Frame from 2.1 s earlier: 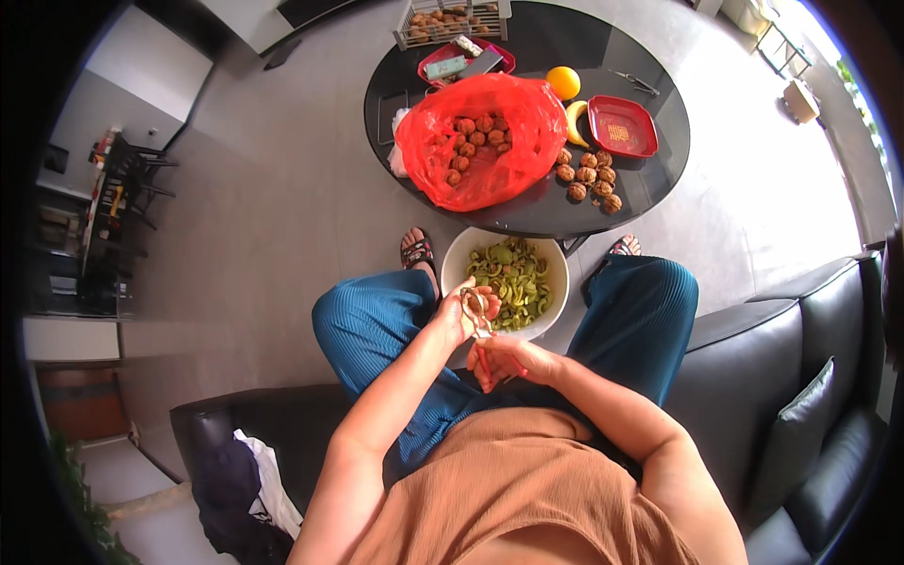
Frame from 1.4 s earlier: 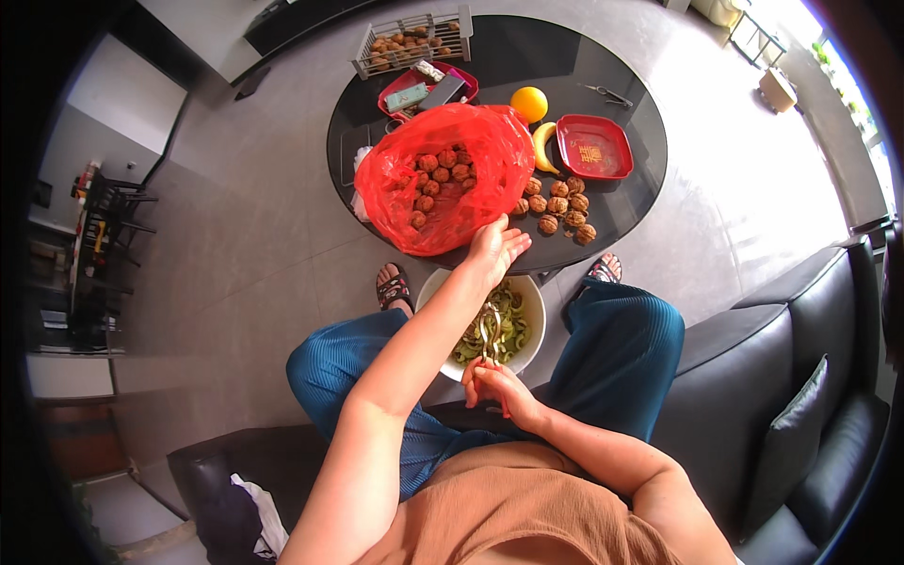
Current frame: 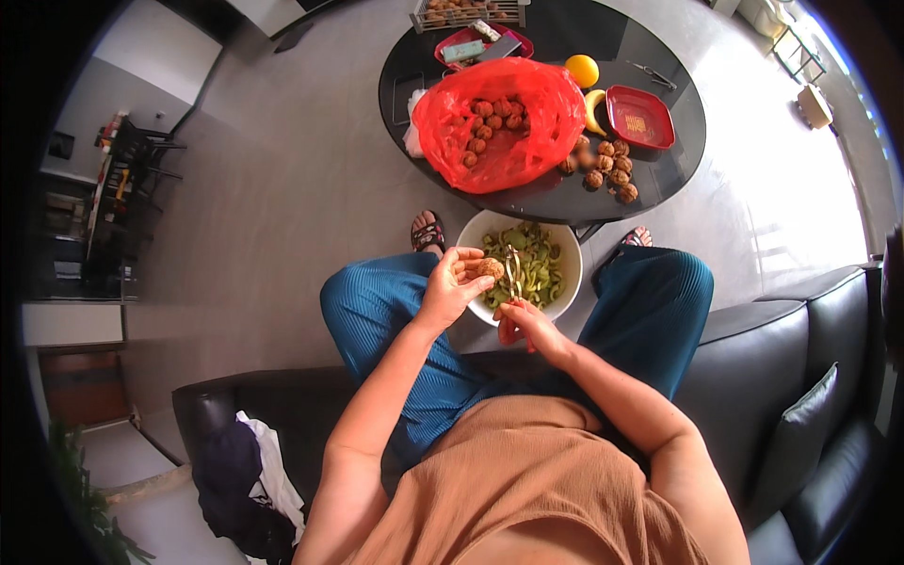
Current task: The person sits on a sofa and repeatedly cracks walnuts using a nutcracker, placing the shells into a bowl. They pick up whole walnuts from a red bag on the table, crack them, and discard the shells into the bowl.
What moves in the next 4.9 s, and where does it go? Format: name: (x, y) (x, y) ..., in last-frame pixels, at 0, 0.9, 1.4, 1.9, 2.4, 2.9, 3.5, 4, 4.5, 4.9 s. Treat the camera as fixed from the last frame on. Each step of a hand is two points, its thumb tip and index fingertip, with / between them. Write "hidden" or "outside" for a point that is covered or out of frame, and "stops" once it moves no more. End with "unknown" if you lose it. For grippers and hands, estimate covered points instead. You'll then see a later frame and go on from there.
metal nutcracker with red handles: (516, 294) (514, 302) (515, 302) (496, 312) (502, 311) (503, 306) (505, 306) stops
brown walnut: (489, 268) (501, 272) (502, 270) (486, 289) (493, 287) (495, 277) stops
left hand: (492, 278)/(487, 256) (500, 280)/(495, 263) (503, 279)/(496, 263) (457, 243)/(492, 276) (461, 241)/(493, 273) (463, 235)/(500, 262) (473, 234)/(502, 261) (471, 238)/(501, 263) (472, 240)/(506, 263) (473, 242)/(519, 259)
right hand: (504, 306)/(501, 321) (499, 311)/(505, 321) (503, 314)/(507, 324) (493, 332)/(497, 344) (498, 333)/(506, 339) (491, 329)/(494, 334) (496, 331)/(494, 318) (501, 328)/(507, 325) (503, 326)/(511, 332) (505, 325)/(499, 333)

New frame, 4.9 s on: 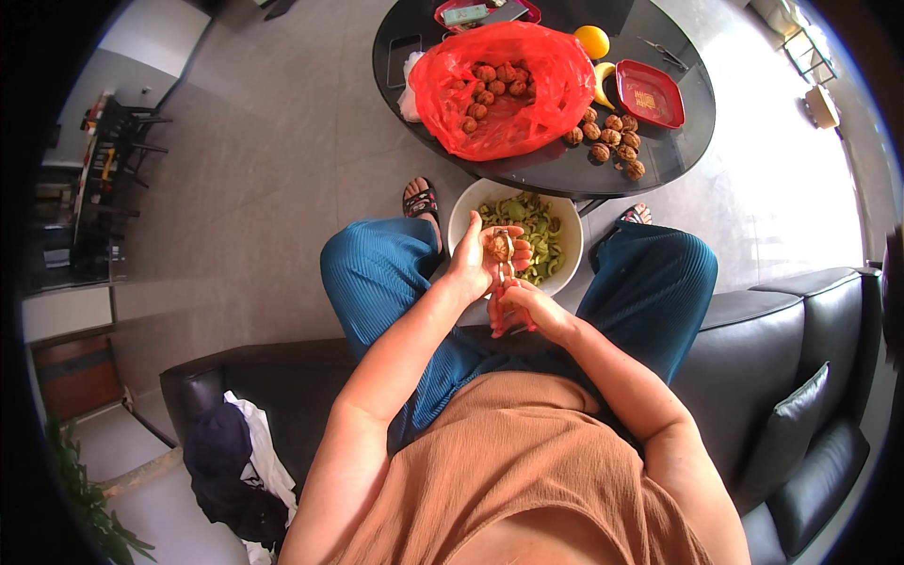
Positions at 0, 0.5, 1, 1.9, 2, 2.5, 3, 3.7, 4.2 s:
left hand: (471, 211)/(518, 231) (482, 233)/(493, 224) (503, 236)/(503, 227) (508, 249)/(505, 236) (509, 248)/(504, 236) (469, 207)/(511, 234) (465, 207)/(505, 239) (469, 212)/(506, 241) (493, 236)/(511, 245)
right hand: (502, 300)/(495, 308) (514, 294)/(491, 282) (516, 292)/(504, 279) (512, 294)/(504, 287) (512, 293)/(503, 288) (503, 305)/(495, 312) (499, 303)/(504, 312) (499, 305)/(503, 324) (505, 297)/(512, 293)

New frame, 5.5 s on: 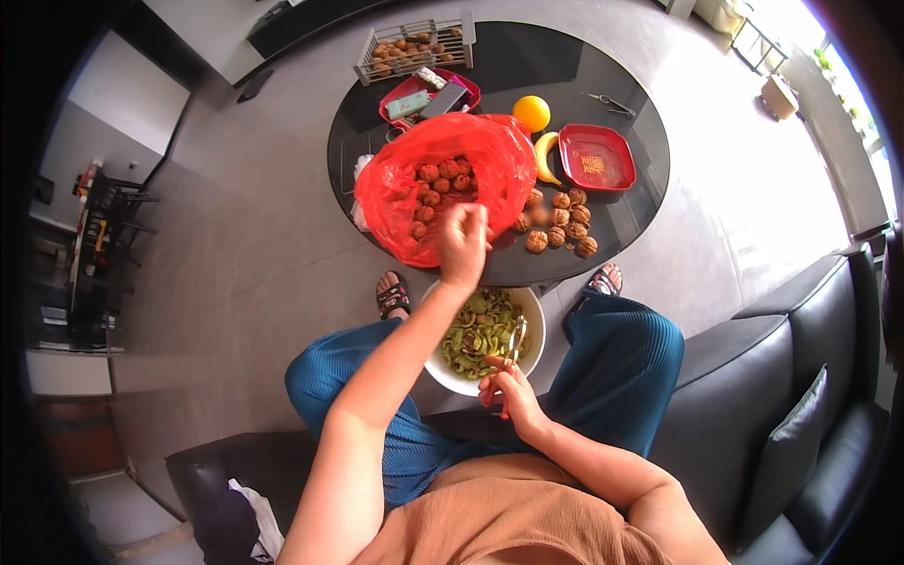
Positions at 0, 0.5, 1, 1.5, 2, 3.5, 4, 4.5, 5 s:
metal nutcracker with red handles: (511, 355) (508, 360) (491, 360) (476, 366) (481, 369) (468, 379) stops
brown walnut: hidden hidden (453, 298) (463, 347) (472, 348) (460, 354) stops
left hand: (479, 209)/(480, 213) (456, 185)/(458, 167) (448, 297)/(447, 282) (454, 348)/(456, 335) (466, 347)/(462, 339) (428, 318)/(468, 344) stops
right hand: (496, 374)/(488, 360) (491, 379)/(484, 365) (479, 381)/(469, 369) (473, 392)/(463, 380) (478, 389)/(471, 387) (465, 400)/(463, 412) stops

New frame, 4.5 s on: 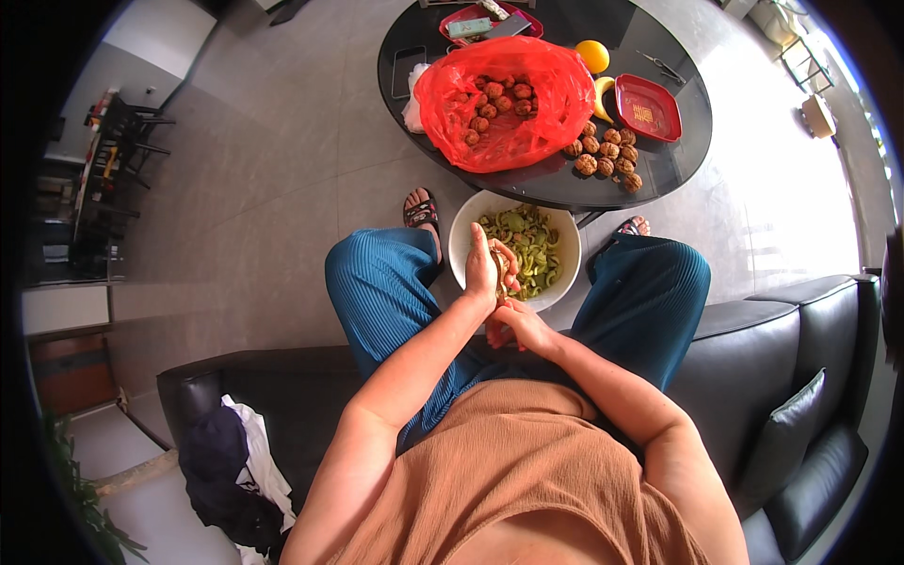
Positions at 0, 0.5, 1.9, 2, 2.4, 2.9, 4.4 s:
metal nutcracker with red handles: (501, 292) (501, 293) (514, 280) (525, 272) stops
brown walnut: (499, 264) (498, 265) (507, 257) (508, 255) (510, 250) (516, 253) (518, 252)
left hand: (471, 223)/(505, 258) (468, 223)/(504, 258) (493, 240)/(508, 237) (501, 248)/(503, 237) (520, 261)/(519, 237) (515, 266)/(513, 241) (519, 265)/(514, 249)
right hand: (496, 315)/(493, 334) (493, 314)/(492, 333) (507, 298)/(495, 306) (514, 291)/(503, 300) (519, 295)/(514, 309) stops

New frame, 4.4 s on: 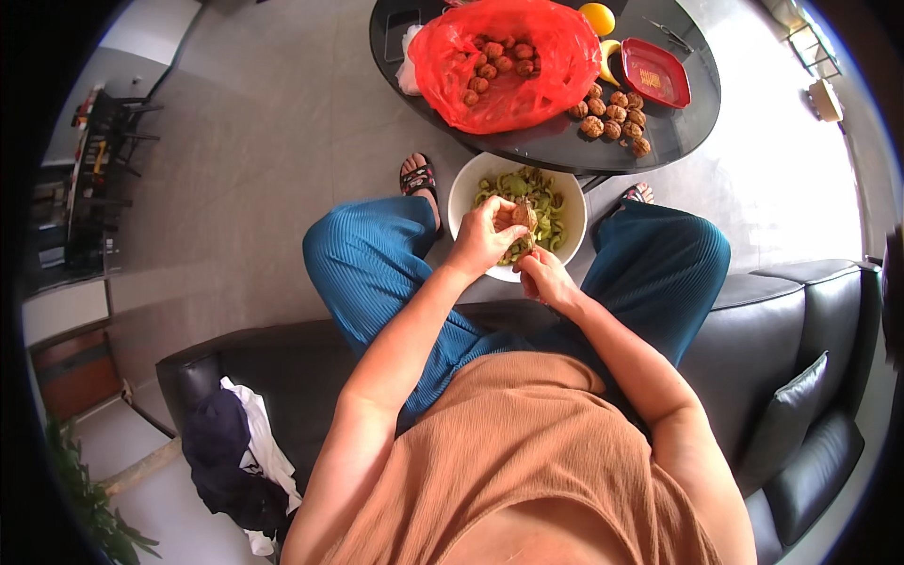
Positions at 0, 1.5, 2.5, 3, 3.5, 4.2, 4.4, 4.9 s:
metal nutcracker with red handles: (530, 244) (530, 243) (552, 242) (548, 247) (543, 241) (519, 244) (518, 246) (504, 259)
brown walnut: (521, 216) (511, 219) (567, 121) stops
brown walnut: hidden hidden hidden hidden (508, 142) (511, 221) (511, 221) (497, 230)
left hand: (523, 229)/(517, 213) (516, 227)/(508, 210) (562, 128)/(556, 127) (487, 68)/(496, 49) (504, 128)/(505, 125) (509, 218)/(504, 211) (506, 213)/(502, 213) (474, 188)/(508, 223)
right hand: (522, 263)/(520, 272) (519, 257)/(511, 271) (540, 250)/(521, 254) (535, 254)/(517, 264) (531, 248)/(516, 258) (510, 265)/(507, 268) (511, 265)/(505, 271) (500, 276)/(493, 289)

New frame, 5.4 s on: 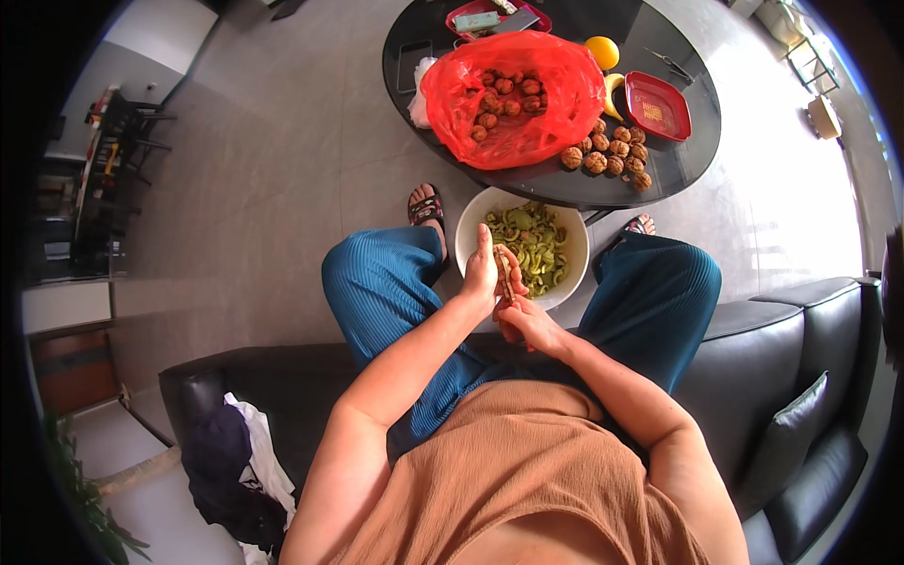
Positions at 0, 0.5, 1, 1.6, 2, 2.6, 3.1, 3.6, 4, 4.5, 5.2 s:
metal nutcracker with red handles: (508, 294) (511, 294) (511, 292) (509, 293) (512, 291) (526, 275) (534, 276) (529, 279) (530, 280) (514, 292) (516, 293)
brown walnut: (503, 268) (504, 268) (503, 267) (505, 266) (506, 263) (512, 255) (514, 251) (518, 256) (516, 251) (506, 265) (504, 271)
left hand: (478, 223)/(510, 261) (477, 225)/(510, 262) (477, 224)/(510, 261) (480, 225)/(511, 256) (478, 225)/(513, 253) (508, 248)/(516, 237) (525, 258)/(523, 239) (524, 261)/(518, 248) (526, 256)/(515, 243) (480, 223)/(515, 255) (497, 240)/(521, 256)
right hand: (502, 313)/(501, 324) (506, 315)/(509, 325) (505, 315)/(510, 323) (503, 315)/(507, 323) (505, 312)/(508, 322) (521, 296)/(504, 300) (524, 293)/(515, 300) (521, 299)/(517, 305) (523, 298)/(514, 306) (511, 312)/(502, 322) (510, 307)/(515, 310)

